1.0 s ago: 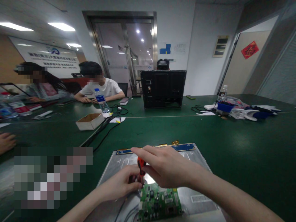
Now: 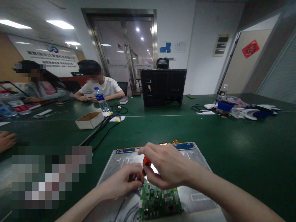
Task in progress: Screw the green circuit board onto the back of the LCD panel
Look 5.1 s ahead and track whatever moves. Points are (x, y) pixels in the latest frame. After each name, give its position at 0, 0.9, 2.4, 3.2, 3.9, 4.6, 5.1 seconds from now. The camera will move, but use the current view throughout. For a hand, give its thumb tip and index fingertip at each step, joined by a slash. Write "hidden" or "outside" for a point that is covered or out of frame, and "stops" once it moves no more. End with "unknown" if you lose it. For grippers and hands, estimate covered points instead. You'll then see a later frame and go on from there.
right hand: (147, 170)/(140, 160) (141, 171)/(133, 160) (143, 172)/(139, 166) (145, 172)/(141, 166) (145, 172)/(140, 167) (144, 172)/(139, 166) (145, 174)/(139, 165)

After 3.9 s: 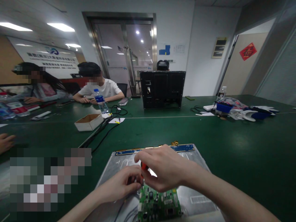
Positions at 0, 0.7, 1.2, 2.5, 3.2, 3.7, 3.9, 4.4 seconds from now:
right hand: (144, 174)/(140, 169) (143, 174)/(138, 168) (144, 176)/(138, 167) (144, 171)/(138, 162) (147, 175)/(141, 167) (145, 172)/(146, 167) (149, 172)/(144, 166) (143, 177)/(144, 170)

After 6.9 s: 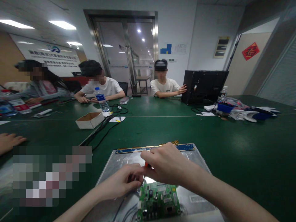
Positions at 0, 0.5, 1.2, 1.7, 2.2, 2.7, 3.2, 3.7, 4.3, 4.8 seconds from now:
right hand: (137, 171)/(147, 164) (138, 171)/(141, 167) (143, 168)/(143, 162) (143, 166)/(144, 164) (139, 167)/(146, 165) (138, 173)/(144, 167) (143, 171)/(142, 166) (136, 172)/(144, 166) (136, 174)/(142, 164) (138, 177)/(138, 164)

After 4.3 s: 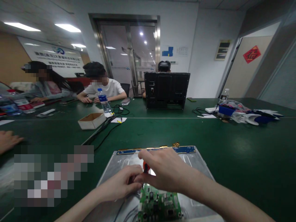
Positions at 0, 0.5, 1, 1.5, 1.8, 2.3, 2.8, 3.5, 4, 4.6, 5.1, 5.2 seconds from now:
right hand: (138, 175)/(144, 165) (140, 178)/(139, 165) (144, 175)/(142, 167) (139, 172)/(145, 169) (139, 174)/(141, 167) (141, 174)/(139, 167) (137, 174)/(142, 169) (137, 176)/(144, 171) (141, 176)/(141, 169) (143, 175)/(141, 170) (139, 173)/(143, 171) (141, 173)/(142, 171)

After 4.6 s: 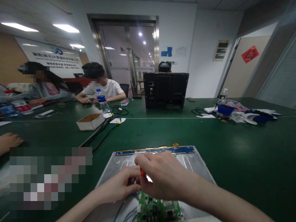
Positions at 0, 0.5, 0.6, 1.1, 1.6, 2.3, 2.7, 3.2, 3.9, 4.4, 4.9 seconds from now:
right hand: (142, 177)/(140, 171) (138, 175)/(142, 173) (140, 174)/(141, 173) (142, 184)/(138, 175) (136, 176)/(143, 172) (142, 179)/(139, 170) (135, 176)/(142, 170) (143, 174)/(138, 166) (139, 175)/(141, 172) (143, 179)/(140, 171) (136, 180)/(141, 173)

